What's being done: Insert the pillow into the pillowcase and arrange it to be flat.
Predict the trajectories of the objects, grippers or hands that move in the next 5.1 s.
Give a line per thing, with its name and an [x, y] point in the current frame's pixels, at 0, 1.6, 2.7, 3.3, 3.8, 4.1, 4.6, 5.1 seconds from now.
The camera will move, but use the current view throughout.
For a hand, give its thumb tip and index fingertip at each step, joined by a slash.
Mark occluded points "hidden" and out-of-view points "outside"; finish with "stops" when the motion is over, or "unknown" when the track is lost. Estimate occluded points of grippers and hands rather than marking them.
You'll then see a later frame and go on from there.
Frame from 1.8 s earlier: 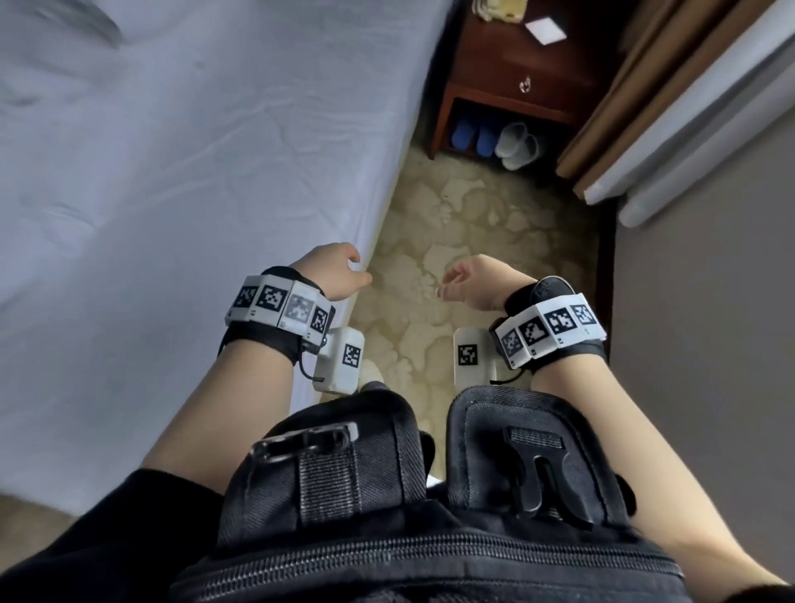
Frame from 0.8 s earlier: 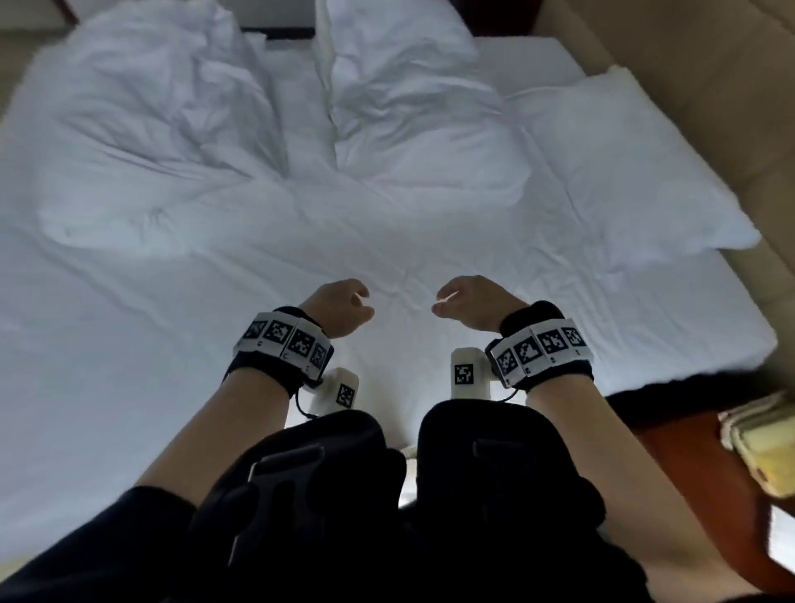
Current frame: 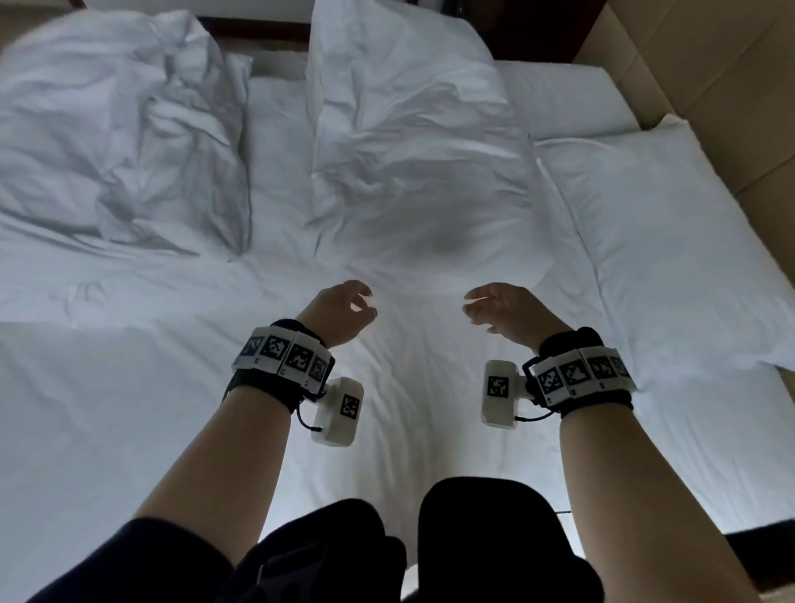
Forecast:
large plump white pillow: [422, 149] [417, 179] [374, 63] [106, 32] [99, 44] [121, 73] [129, 86] [135, 94]
left hand: [375, 307]/[371, 293] [385, 222]/[362, 191] [179, 206]/[169, 173] [50, 288]/[66, 282] outside outside outside outside
right hand: [465, 306]/[463, 299] [518, 234]/[492, 237] [290, 60]/[266, 68] outside outside outside outside outside

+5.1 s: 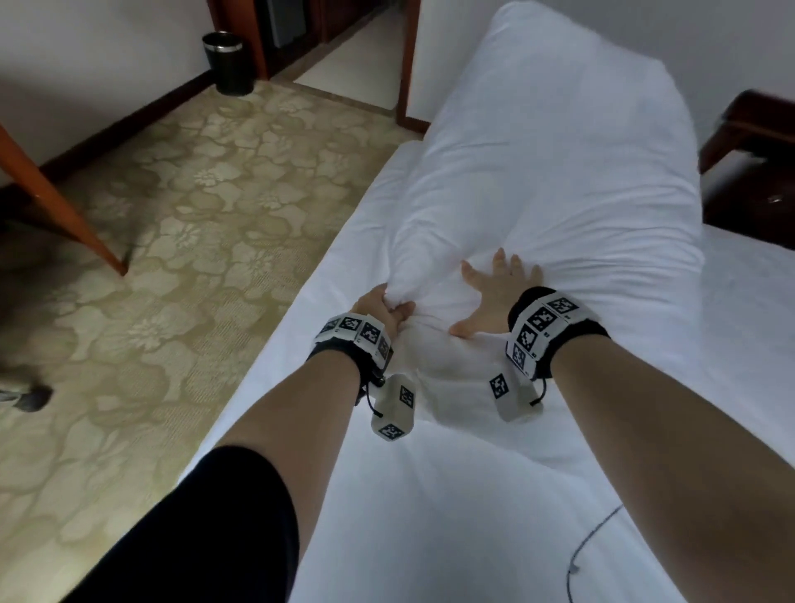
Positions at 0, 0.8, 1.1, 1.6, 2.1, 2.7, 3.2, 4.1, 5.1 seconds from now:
large plump white pillow: [547, 218] [474, 206] [450, 169] [456, 142] [466, 122] [476, 108] [492, 124] [499, 179] [515, 184]
left hand: [413, 300]/[393, 291] [386, 241]/[430, 236] [382, 228]/[419, 237] [489, 91]/[529, 57] [513, 82]/[509, 80] [511, 96]/[562, 67] [475, 133]/[534, 141] [449, 185]/[517, 184] [460, 190]/[519, 182]
right hand: [448, 333]/[464, 260] [387, 322]/[418, 280] [389, 268]/[407, 280] [404, 235]/[433, 272] [466, 132]/[462, 213] [445, 128]/[508, 179] [469, 155]/[539, 190] [419, 234]/[486, 287] [427, 237]/[483, 291]

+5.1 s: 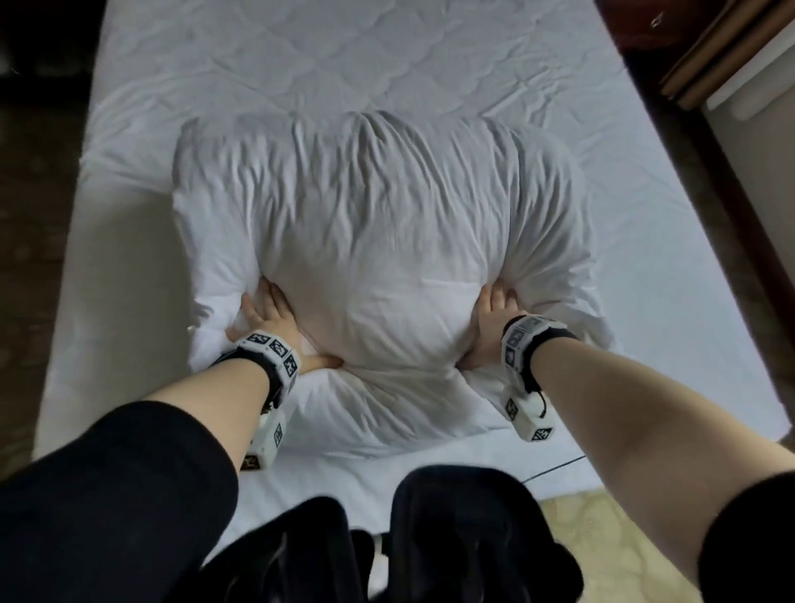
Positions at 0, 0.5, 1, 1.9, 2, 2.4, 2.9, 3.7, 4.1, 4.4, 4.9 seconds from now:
large plump white pillow: [385, 274] [390, 272] [392, 289] [401, 302] [395, 298] [410, 304] [394, 262] [411, 231] stops
right hand: [451, 371]/[487, 285] [537, 348]/[555, 287] [516, 236]/[536, 240] [546, 114]/[544, 136] [551, 113]/[549, 136] [533, 166]/[534, 160] [577, 396]/[602, 369] outside outside outside outside

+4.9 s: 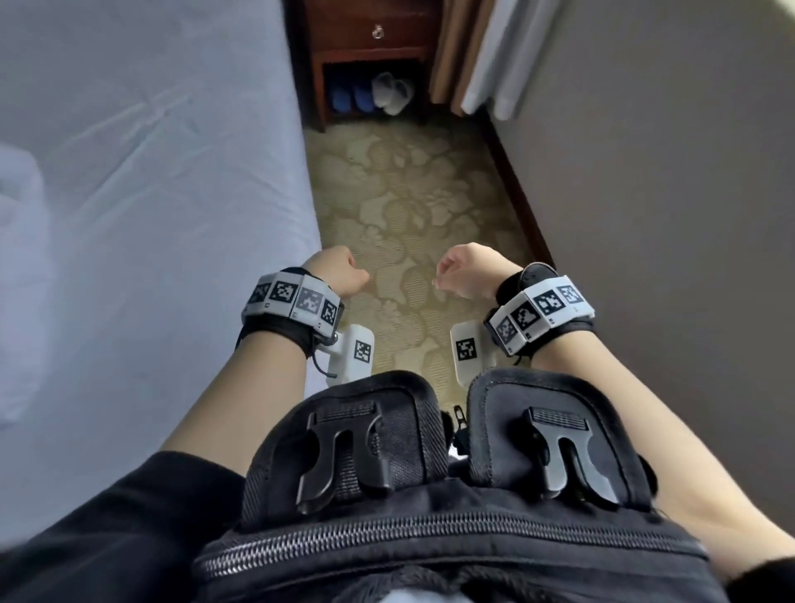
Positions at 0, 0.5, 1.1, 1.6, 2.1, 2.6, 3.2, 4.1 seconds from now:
large plump white pillow: [19, 261] [19, 261] [19, 261] [19, 261] [19, 261] outside outside outside
left hand: [364, 273]/[353, 265] [338, 220]/[320, 223] [150, 48]/[145, 59] [66, 52]/[56, 74] outside outside outside outside
right hand: [438, 280]/[439, 279] [399, 195]/[399, 192] [212, 14]/[216, 19] outside/[83, 5] outside outside outside outside/[3, 28]

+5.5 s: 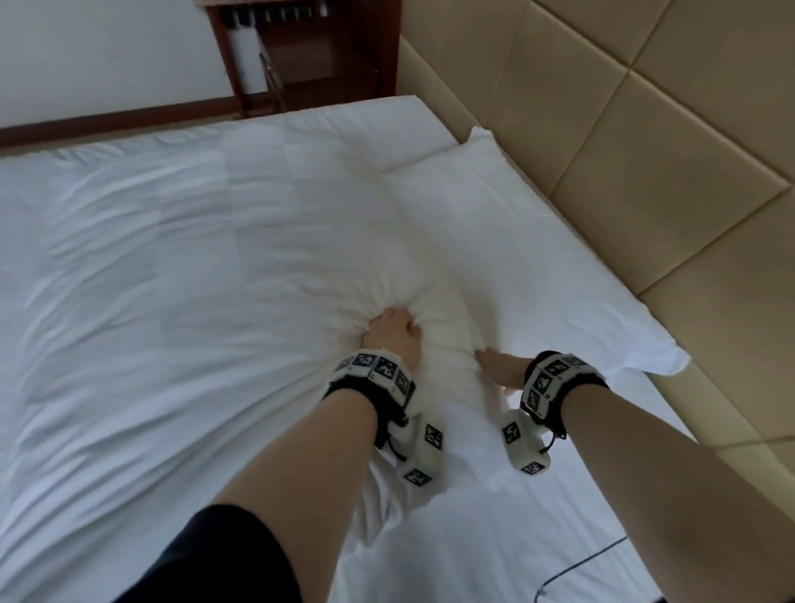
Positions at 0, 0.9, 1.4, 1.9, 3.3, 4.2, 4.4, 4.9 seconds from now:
large plump white pillow: [230, 311] [273, 295] [281, 272] [276, 287] [266, 322] [305, 278] [345, 251] [467, 177]
thin white pillow: [534, 255] [534, 255] [534, 255] [534, 255] [502, 255] [517, 242] [530, 231] [594, 175]
left hand: [414, 321]/[406, 321] [464, 258]/[442, 268] [429, 280]/[407, 269] [396, 269]/[387, 283] [378, 272]/[369, 291] [433, 217]/[427, 241] [468, 194]/[461, 216] [584, 105]/[574, 127]
right hand: [485, 356]/[492, 358] [486, 314]/[489, 324] [443, 288]/[432, 287] [427, 298]/[421, 295] [464, 253]/[471, 258] [544, 182]/[527, 187] [582, 155]/[571, 155] [643, 70]/[632, 78]

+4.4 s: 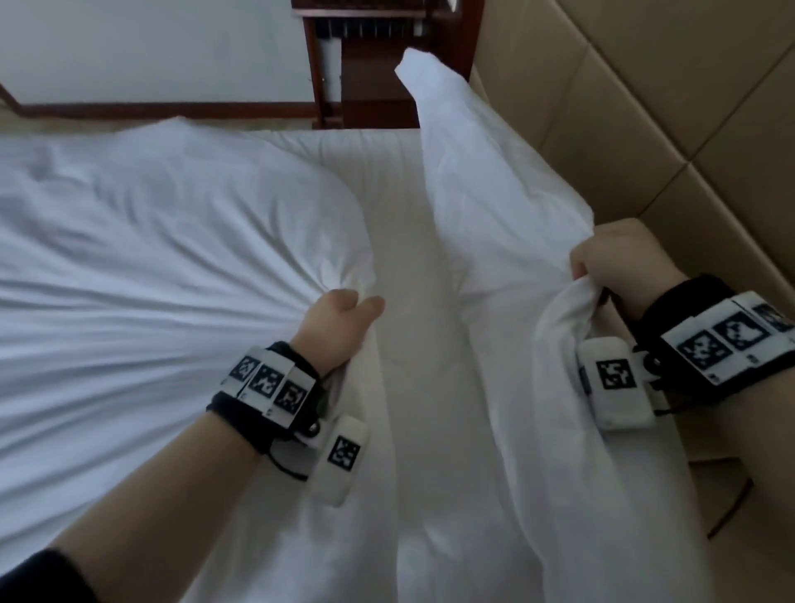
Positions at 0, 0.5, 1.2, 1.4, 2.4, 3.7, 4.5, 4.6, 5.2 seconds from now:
large plump white pillow: [186, 336] [371, 277] [322, 352] [331, 383] [77, 344] [77, 344] hidden hidden hidden
thin white pillow: [547, 323] [672, 268] [650, 307] [701, 264] [345, 410] [286, 420] [276, 458] [269, 466] [331, 406]
left hand: [384, 294]/[373, 319] [584, 210]/[560, 237] [415, 429]/[394, 310] [388, 392]/[373, 307] [193, 407]/[176, 392] outside/[91, 281] outside [82, 256]/[31, 166] [259, 372]/[237, 266]
right hand: [568, 278]/[560, 270] [681, 180]/[666, 186] [740, 167]/[710, 184] outside [384, 237]/[421, 201] [603, 265]/[588, 310] [281, 334]/[362, 236] [221, 296]/[313, 170] [278, 352]/[348, 241]

